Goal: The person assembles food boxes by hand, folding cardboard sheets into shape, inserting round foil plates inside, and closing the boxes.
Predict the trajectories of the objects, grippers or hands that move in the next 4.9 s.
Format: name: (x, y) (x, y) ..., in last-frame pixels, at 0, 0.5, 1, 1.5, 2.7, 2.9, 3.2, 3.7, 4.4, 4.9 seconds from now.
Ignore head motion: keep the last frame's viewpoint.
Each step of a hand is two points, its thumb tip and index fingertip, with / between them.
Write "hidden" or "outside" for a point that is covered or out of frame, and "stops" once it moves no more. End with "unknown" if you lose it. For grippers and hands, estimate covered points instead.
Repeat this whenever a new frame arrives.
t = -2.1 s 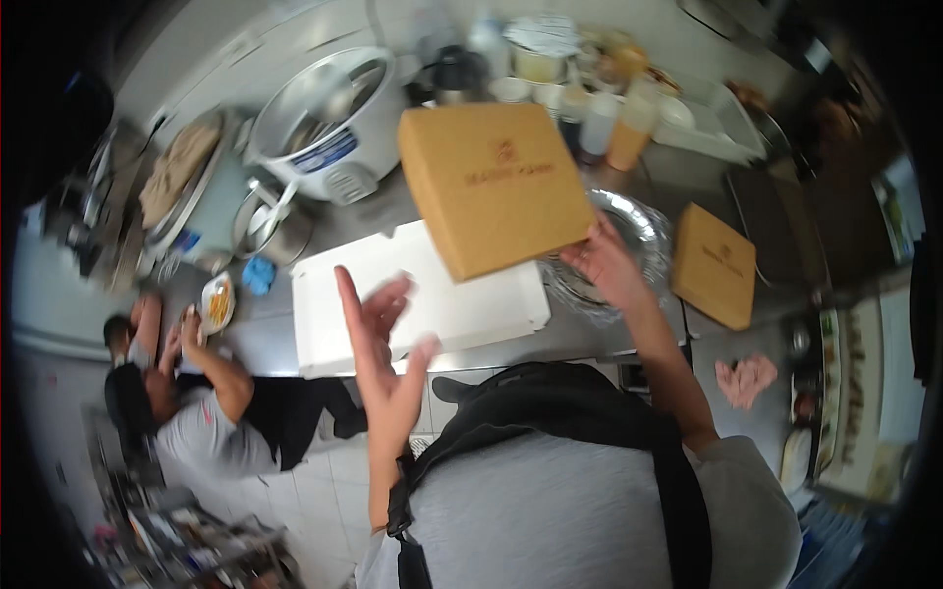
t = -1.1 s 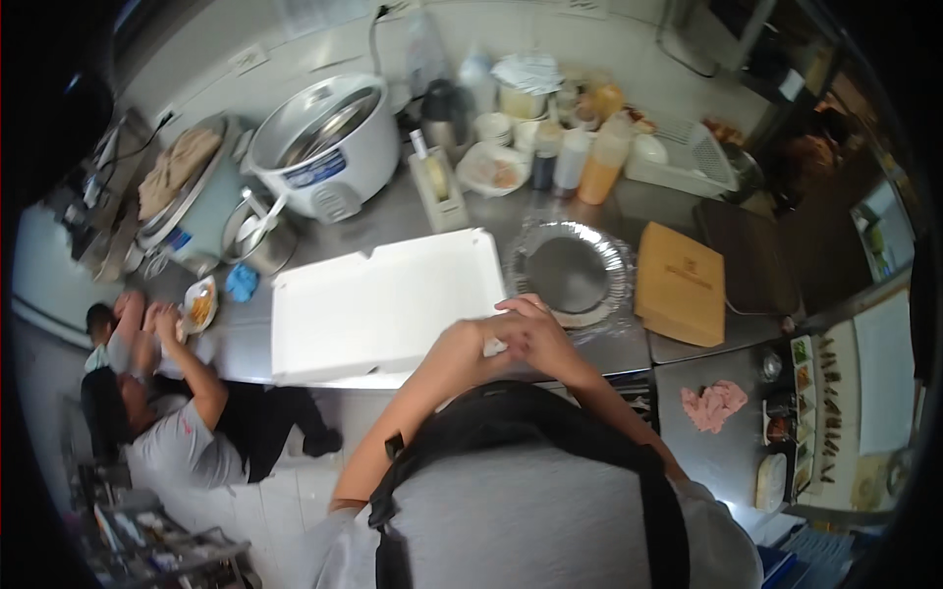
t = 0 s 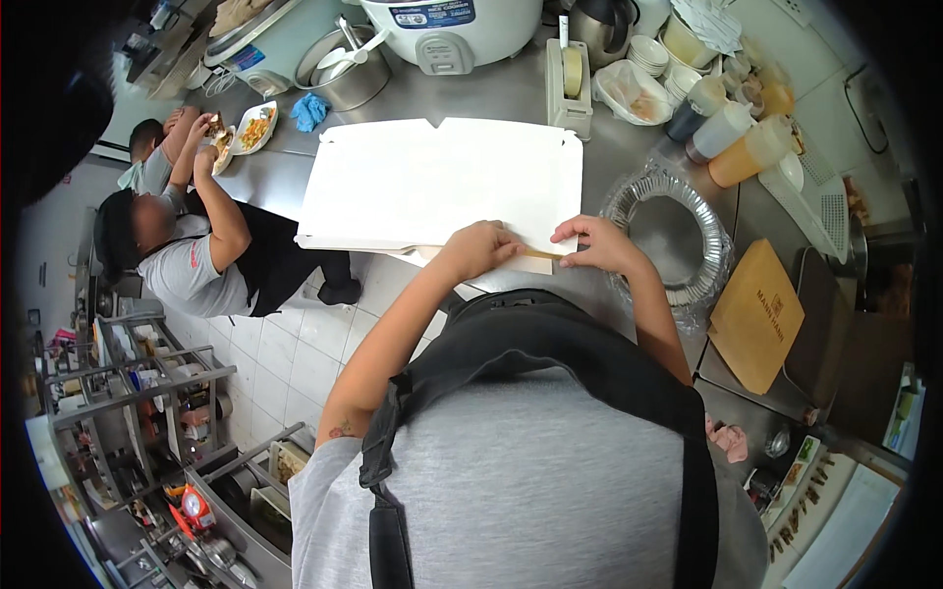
left hand: (519, 251)/(517, 250) (522, 266)/(524, 255) (531, 274)/(532, 248) (529, 234)/(519, 236) (530, 251)/(535, 220) (526, 256)/(528, 229) (527, 280)/(527, 265) (538, 168)/(543, 141) (544, 168)/(553, 164) (517, 159)/(520, 155)
right hand: (561, 267)/(554, 240) (564, 256)/(558, 236) (569, 256)/(572, 248) (565, 245)/(562, 234) (552, 244)/(540, 220) (549, 253)/(541, 224) (567, 214)/(578, 185) (567, 169)/(572, 164) (591, 175)/(587, 166) (582, 176)/(566, 167)

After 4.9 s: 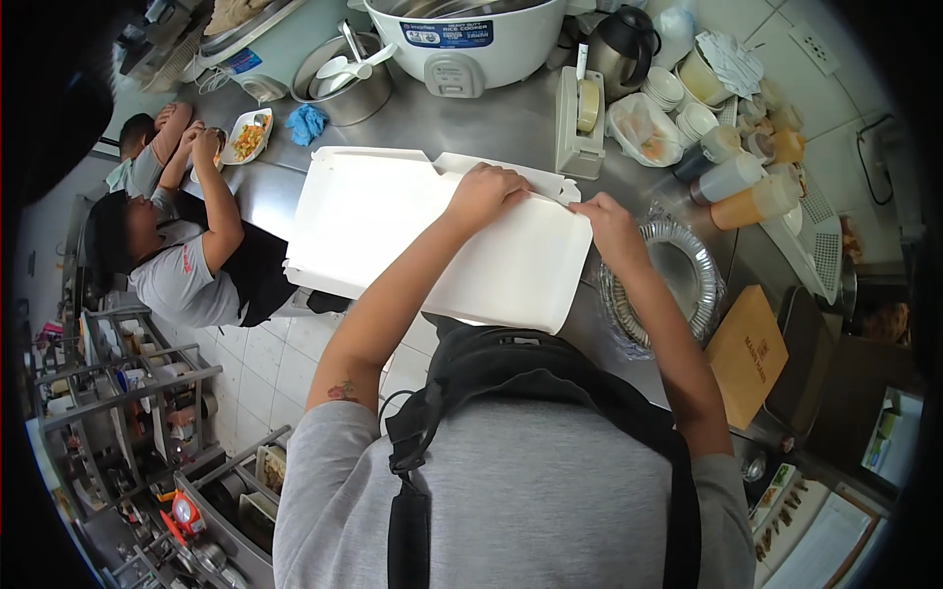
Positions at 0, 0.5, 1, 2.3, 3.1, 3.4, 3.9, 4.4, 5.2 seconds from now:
foldable cardboard box, white inside and brown outside: (438, 240) (427, 229) (445, 224) (425, 217) (420, 210) (420, 205) (421, 209) (420, 207) (412, 219)
left hand: (522, 195)/(526, 190) (535, 196)/(539, 192) (454, 144)/(447, 135) (535, 321)/(536, 266) (501, 280)/(513, 269) (512, 280)/(516, 271) (524, 281)/(515, 276) (522, 278)/(511, 281) (428, 313)/(423, 302)
right hand: (587, 218)/(572, 206) (583, 207)/(570, 192) (630, 171)/(634, 154) (568, 262)/(537, 251) (557, 257)/(556, 252) (543, 270)/(543, 263) (543, 267)/(546, 264) (547, 268)/(549, 264) (522, 286)/(521, 266)

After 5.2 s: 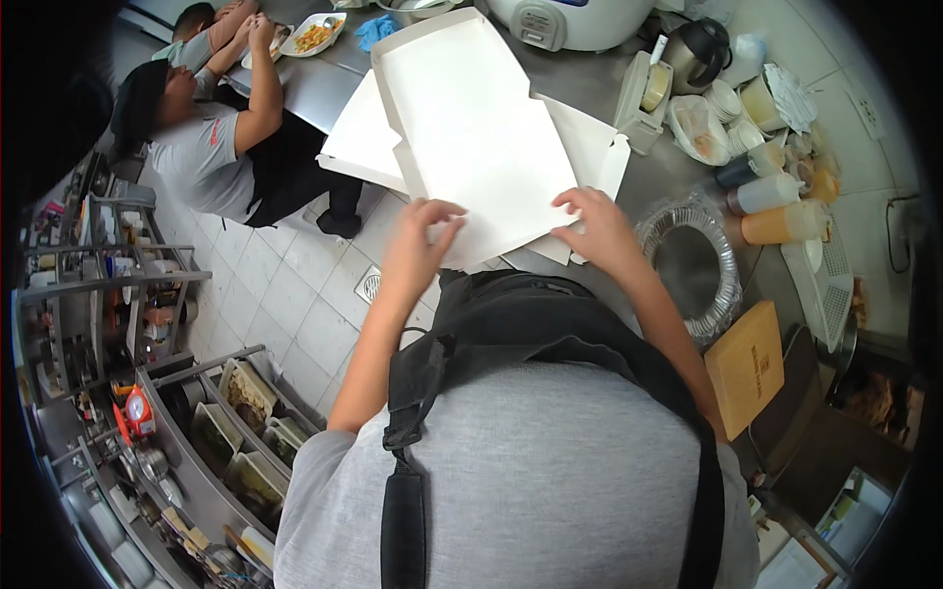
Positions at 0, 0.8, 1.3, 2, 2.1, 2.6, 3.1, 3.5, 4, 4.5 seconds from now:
foldable cardboard box, white inside and brown outside: (470, 133) (466, 128) (477, 123) (484, 122) (484, 122) (491, 123) (492, 124) (490, 117) hidden hidden
left hand: (460, 227)/(458, 215) (454, 259)/(449, 255) (474, 255)/(465, 252) (458, 248)/(435, 229) (443, 236)/(422, 218) (431, 188)/(418, 169) (434, 199)/(419, 175) (441, 201)/(428, 173) unknown
right hand: (558, 229)/(562, 210) (476, 242)/(479, 245) (509, 241)/(512, 235) (549, 234)/(552, 224) (606, 226)/(611, 215) (701, 249)/(733, 230) (702, 251)/(724, 229) (678, 248)/(692, 245) (642, 253)/(660, 248) (648, 244)/(661, 249)

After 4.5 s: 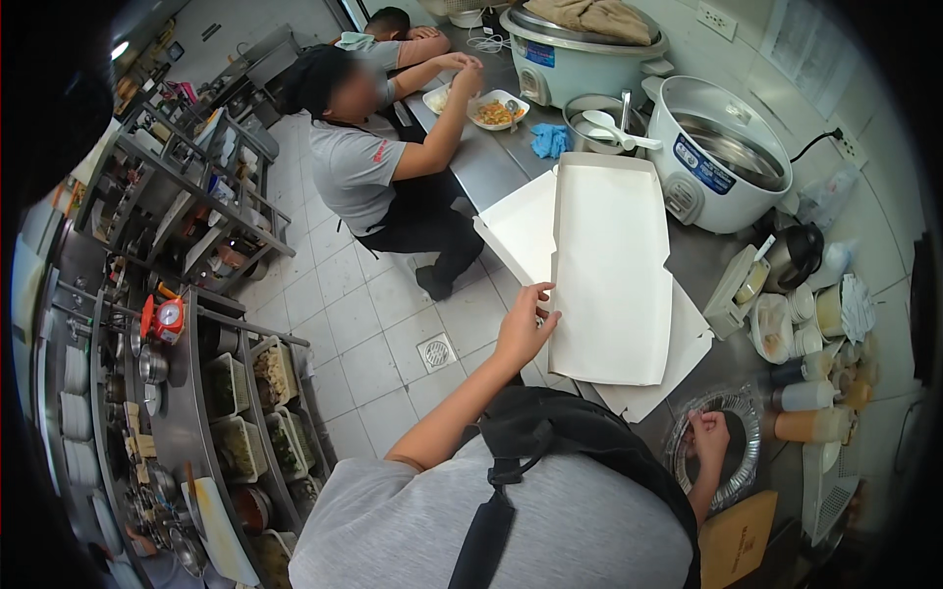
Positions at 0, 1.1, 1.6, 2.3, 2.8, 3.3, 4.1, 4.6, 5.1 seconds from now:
foldable cardboard box, white inside and brown outside: hidden (610, 265) (613, 236) (607, 255) (608, 258) (627, 285) (632, 293) stops
round foil plate: (715, 449) (715, 447) (629, 311) (612, 316) (612, 321) (612, 321) (610, 337) (612, 329) (609, 329)
right hand: (693, 414)/(702, 421) (746, 435)/(753, 421) (593, 386)/(596, 378) (655, 339)/(671, 312) (656, 258)/(669, 242) (671, 296)/(680, 291) (669, 311)/(682, 313) (676, 307)/(683, 303) (700, 303)/(680, 306)

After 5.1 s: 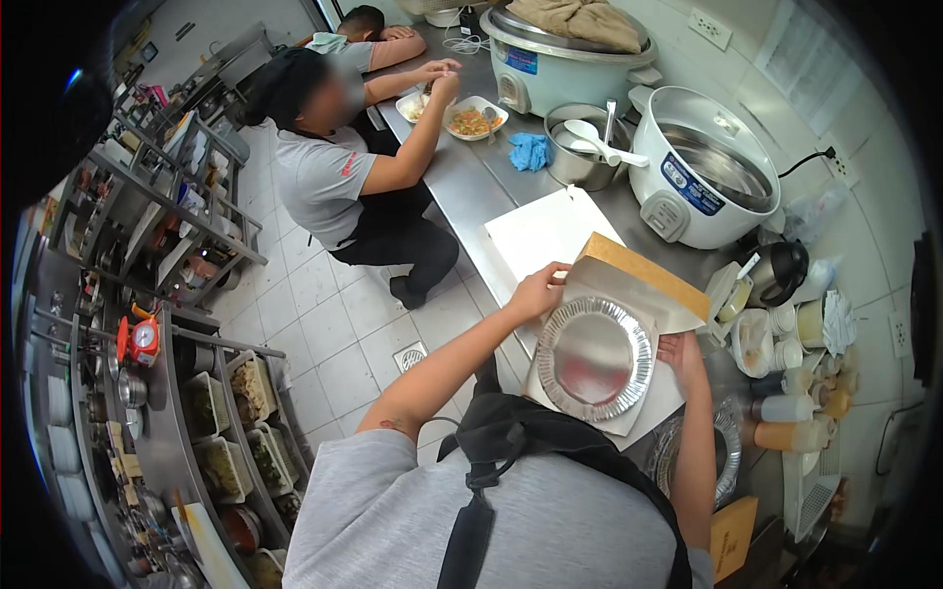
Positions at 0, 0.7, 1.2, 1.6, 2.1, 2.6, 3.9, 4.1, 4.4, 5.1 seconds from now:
foldable cardboard box, white inside and brown outside: (616, 312) (597, 365) (619, 324) (612, 335) (629, 298) (623, 293) (635, 293) (632, 291) (630, 292) (622, 295)
left hand: (556, 285)/(564, 263) (559, 349)/(550, 318) (582, 325)/(561, 294) (563, 348)/(546, 319) (585, 311)/(573, 287) (580, 315)/(568, 285) (593, 318)/(574, 294) (589, 313)/(576, 291) (581, 308)/(569, 289) (577, 326)/(569, 307)
right hand: (684, 321)/(663, 323) (650, 385)/(652, 359) (665, 353)/(667, 340) (637, 394)/(643, 390) (646, 363)/(646, 357) (651, 354)/(649, 347) (654, 357)/(670, 349) (614, 356)/(650, 324) (571, 324)/(588, 281) (568, 336)/(582, 288)

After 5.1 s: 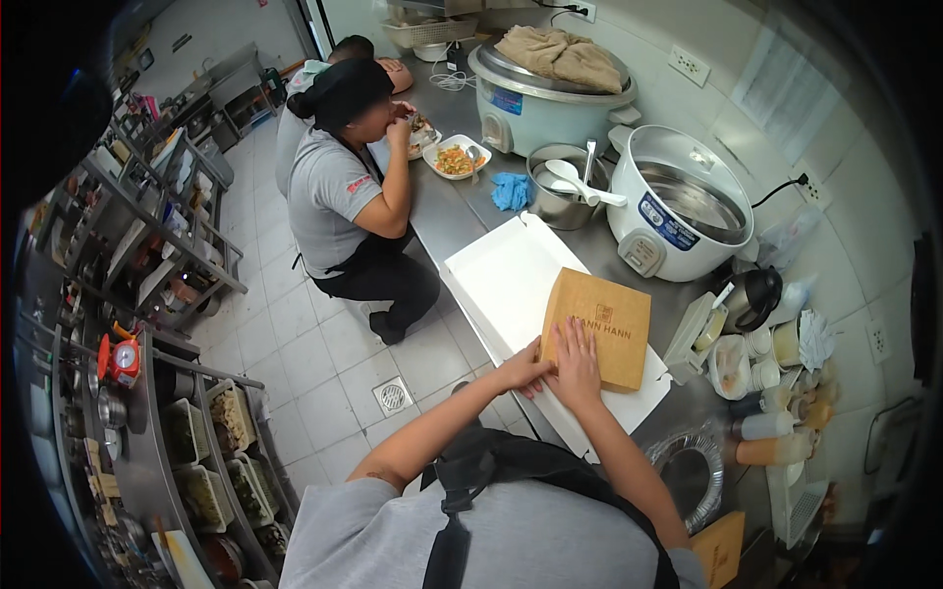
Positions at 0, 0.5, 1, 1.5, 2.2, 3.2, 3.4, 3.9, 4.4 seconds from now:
foldable cardboard box, white inside and brown outside: (597, 328) (596, 329) (631, 350) (748, 554) (710, 568) stops
flat white cardboard box blank: (528, 302) (528, 302) (528, 302) (600, 370) (581, 360) (564, 348) (568, 344) (560, 355) (566, 366)
left hand: (553, 360)/(545, 342) (553, 352)/(540, 328) (554, 366)/(551, 330) (548, 444)/(585, 428) (567, 445)/(590, 427) (571, 433)/(569, 427) (576, 431)/(573, 425) (606, 429)/(596, 421) (615, 430)/(602, 424)
right hand: (545, 370)/(558, 324) (619, 369)/(644, 348) (642, 418)/(662, 394) outside (671, 499)/(685, 483) (592, 450)/(595, 439) (596, 450)/(599, 448) (630, 439)/(619, 437) (638, 443)/(625, 440)

